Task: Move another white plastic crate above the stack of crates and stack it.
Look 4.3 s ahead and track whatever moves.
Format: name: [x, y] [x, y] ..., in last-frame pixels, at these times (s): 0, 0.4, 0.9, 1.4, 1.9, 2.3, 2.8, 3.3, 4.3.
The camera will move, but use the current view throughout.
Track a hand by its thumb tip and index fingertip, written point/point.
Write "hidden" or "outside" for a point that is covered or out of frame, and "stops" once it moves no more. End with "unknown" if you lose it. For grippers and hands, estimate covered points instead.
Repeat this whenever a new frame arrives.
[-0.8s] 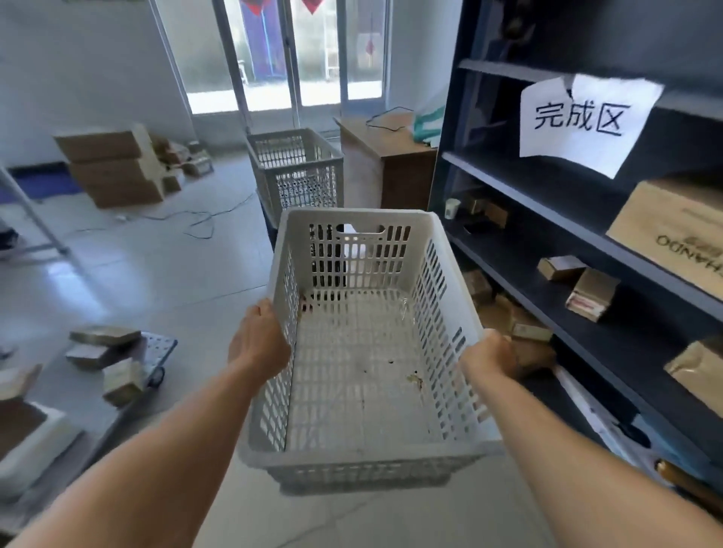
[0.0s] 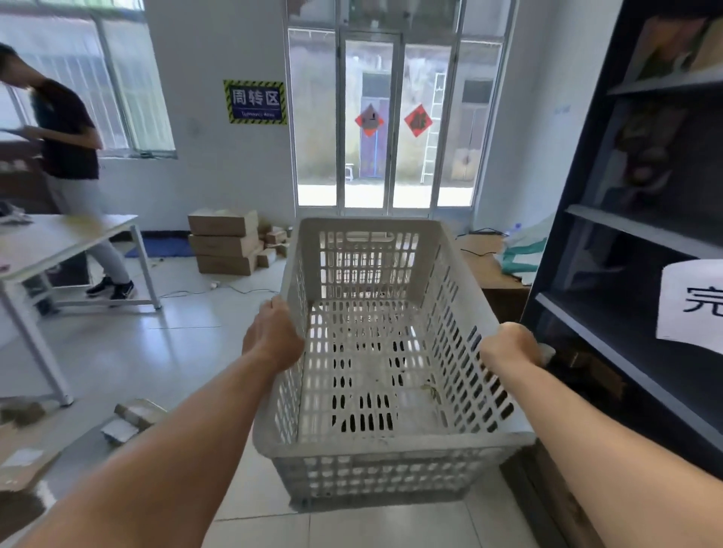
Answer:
white plastic crate: [378, 359] [368, 276] [372, 233] [377, 220] [374, 221] [373, 224] [373, 213] [369, 216] [365, 218]
left hand: [288, 332]/[281, 306] [302, 248]/[295, 232] [322, 207]/[317, 199] [333, 196]/[334, 198] [332, 197]/[333, 199] [333, 201]/[329, 200] [363, 216]/[356, 217] [355, 212]/[352, 214] [357, 214]/[361, 214]
right hand: [494, 339]/[504, 339] [453, 258]/[456, 263] [435, 218]/[437, 220] [427, 202]/[426, 201] [419, 199]/[418, 200] [414, 201]/[419, 198] [369, 207]/[381, 217] [371, 209]/[379, 215] [374, 211]/[386, 216]

